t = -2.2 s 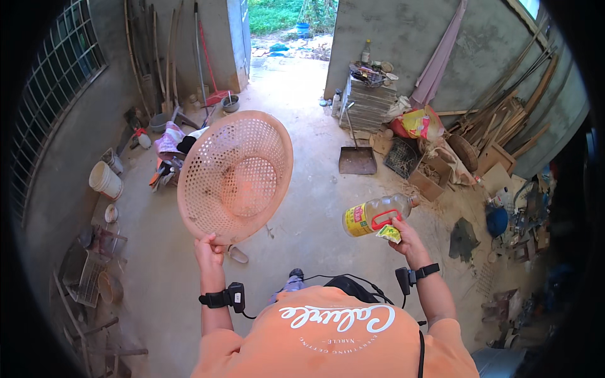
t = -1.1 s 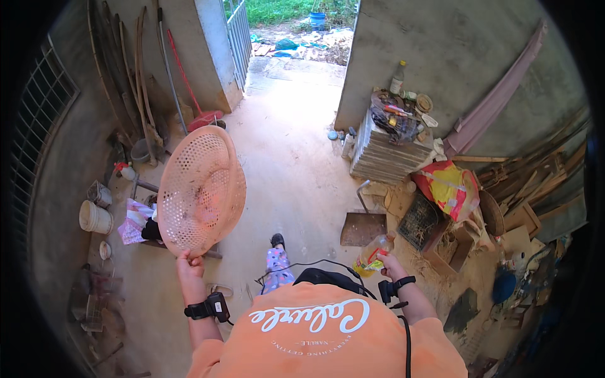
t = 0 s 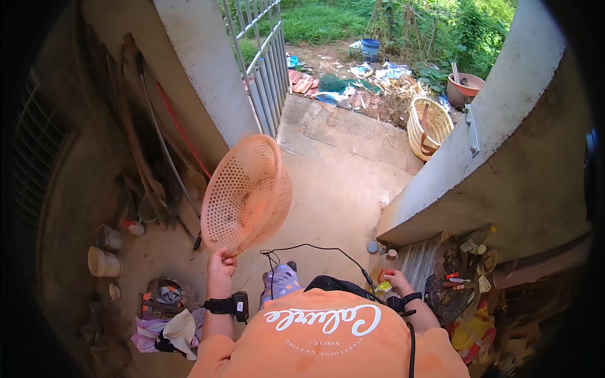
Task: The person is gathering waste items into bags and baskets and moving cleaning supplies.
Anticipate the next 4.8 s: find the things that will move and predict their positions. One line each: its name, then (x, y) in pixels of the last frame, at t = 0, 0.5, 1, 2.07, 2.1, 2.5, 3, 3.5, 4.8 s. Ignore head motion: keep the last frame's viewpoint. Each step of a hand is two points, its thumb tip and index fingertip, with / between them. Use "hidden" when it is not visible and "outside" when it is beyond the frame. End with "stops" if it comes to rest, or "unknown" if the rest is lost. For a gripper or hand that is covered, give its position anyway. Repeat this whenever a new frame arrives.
pink plastic colander basket: (246, 196) (261, 146) (277, 105) (224, 235) (222, 248) (216, 357) outside outside (369, 282)
empty plastic oil bottle with red handle: (383, 276) (387, 189) hidden hidden hidden hidden hidden hidden hidden
small yellow packet: (383, 287) (394, 206) hidden (299, 135) (293, 137) (210, 190) (164, 313) (186, 369) (471, 315)
left hand: (225, 245)/(226, 244) (245, 173)/(251, 175) (261, 124)/(259, 126) (278, 262)/(269, 281) (281, 272)/(271, 291) (292, 350)/(292, 366) outside outside (325, 278)/(322, 276)
right hand: (384, 274)/(384, 270) (393, 194)/(395, 192) (393, 166)/(393, 164) (290, 134)/(287, 136) (283, 136)/(281, 138) (196, 194)/(198, 201) (164, 308)/(155, 315) (181, 366)/(182, 367) (426, 366)/(432, 360)

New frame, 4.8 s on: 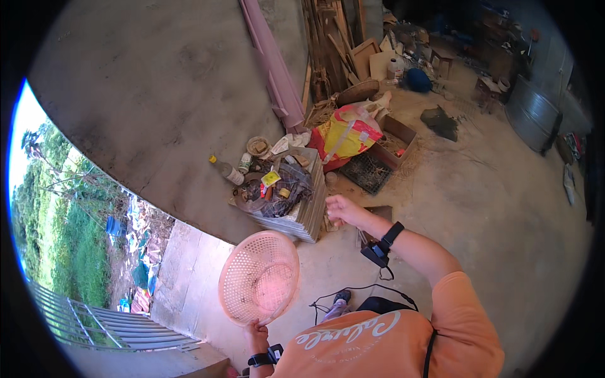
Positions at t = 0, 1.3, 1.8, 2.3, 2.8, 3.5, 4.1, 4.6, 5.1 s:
pink plastic colander basket: (259, 279) (564, 227) hidden hidden hidden hidden hidden hidden hidden
left hand: (255, 316)/(253, 319) (547, 219)/(547, 211) (574, 244)/(574, 246) (580, 233)/(580, 234) unknown
right hand: (333, 208)/(332, 199) (547, 307)/(545, 306) unknown

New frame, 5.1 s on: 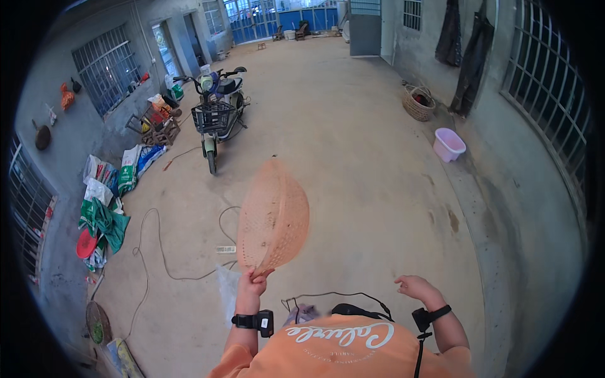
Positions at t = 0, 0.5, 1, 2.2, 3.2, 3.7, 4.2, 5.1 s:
pink plastic colander basket: (272, 217) (261, 154) (288, 97) (272, 61) (267, 44) (259, 45) (255, 39) (238, 38)
left hand: (253, 265)/(263, 259) (265, 182)/(267, 180) (275, 116)/(277, 117) (271, 68)/(273, 69) (264, 48)/(263, 49) (256, 49)/(253, 50) (251, 42)/(248, 43) (237, 42)/(237, 41)
right hand: (401, 288)/(399, 280) (380, 172)/(378, 170) (359, 112)/(357, 112) (316, 61)/(315, 62) (286, 41)/(285, 42) (270, 37)/(270, 39) (263, 36)/(263, 38) (245, 35)/(245, 36)

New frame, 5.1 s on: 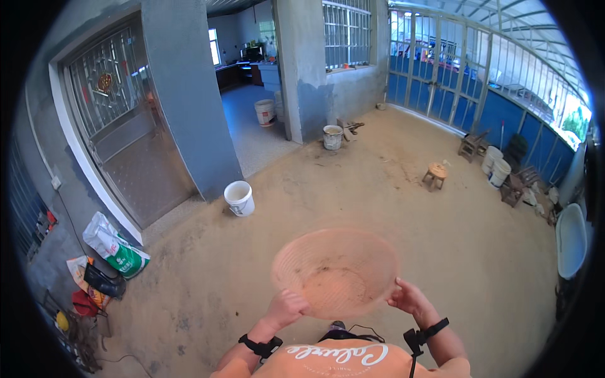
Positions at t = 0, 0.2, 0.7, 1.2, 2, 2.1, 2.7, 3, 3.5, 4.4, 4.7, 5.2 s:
pink plastic colander basket: (336, 272) (301, 246) (256, 174) (268, 112) (248, 94) (248, 94) (234, 82) (228, 82) (227, 78) (228, 74) stops
left hand: (303, 306)/(306, 300) (285, 260)/(281, 258) (253, 180)/(253, 181) (258, 117)/(258, 118) (243, 98)/(243, 99) (243, 97)/(243, 98) (229, 83)/(229, 84) (223, 83)/(223, 84) (222, 78)/(221, 79) (224, 75)/(224, 75) stops
right hand: (395, 275)/(387, 275) (372, 226)/(365, 227) (350, 155)/(349, 157) (336, 121)/(336, 124) (285, 101)/(284, 103) (284, 101)/(283, 103) (271, 94)/(270, 96) (266, 88)/(267, 90) (258, 88)/(259, 90) (252, 79)/(253, 81) (253, 76)/(253, 78) (248, 70)/(249, 71)

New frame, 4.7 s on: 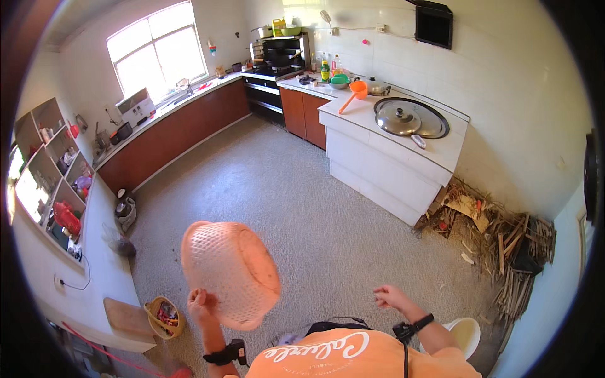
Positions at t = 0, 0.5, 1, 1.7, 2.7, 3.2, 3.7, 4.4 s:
pink plastic colander basket: (231, 273) (202, 191) (232, 138) (225, 111) (235, 96) (236, 90) (248, 94) (284, 105)
bunch of eggshells: hidden (315, 84) (315, 84) (315, 84) (298, 76) (299, 79) (295, 113) (263, 158)
left hand: (202, 287)/(200, 290) (194, 197)/(193, 199) (217, 136)/(217, 137) (218, 107)/(215, 109) (227, 89)/(224, 91) (244, 91)/(243, 93) (249, 93)/(249, 95) (286, 100)/(289, 101)
right hand: (377, 294)/(375, 291) (317, 185)/(317, 186) (311, 132)/(311, 134) (296, 90)/(301, 89) (299, 77)/(301, 75) (299, 81)/(301, 79) (303, 112)/(304, 114) (269, 164)/(270, 169)

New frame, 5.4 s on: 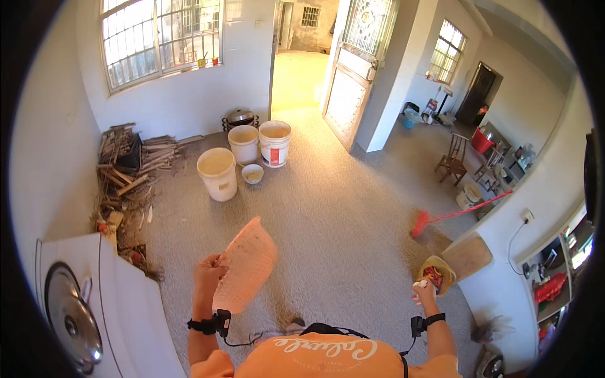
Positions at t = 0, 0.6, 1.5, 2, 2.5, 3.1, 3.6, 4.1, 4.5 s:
pink plastic colander basket: (244, 266) (280, 152) (300, 74) (303, 61) (289, 70) (295, 63) (307, 65) (313, 76) (328, 92)
bunch of eggshells: (421, 284) (383, 161) (341, 81) (328, 65) (309, 60) (265, 58) hidden hidden hidden
left hand: (225, 266)/(224, 256) (272, 149)/(269, 147) (293, 76)/(289, 75) (298, 61)/(295, 61) (285, 68)/(283, 69) (300, 62)/(297, 62) (313, 63)/(312, 65) (321, 77)/(321, 77) (336, 91)/(339, 92)
right hand: (415, 285)/(418, 279) (385, 173)/(386, 169) (343, 91)/(342, 90) (328, 74)/(327, 73) (310, 68)/(309, 68) (259, 61)/(258, 64) (253, 76)/(255, 77) (277, 89)/(278, 90) (275, 106)/(275, 107)

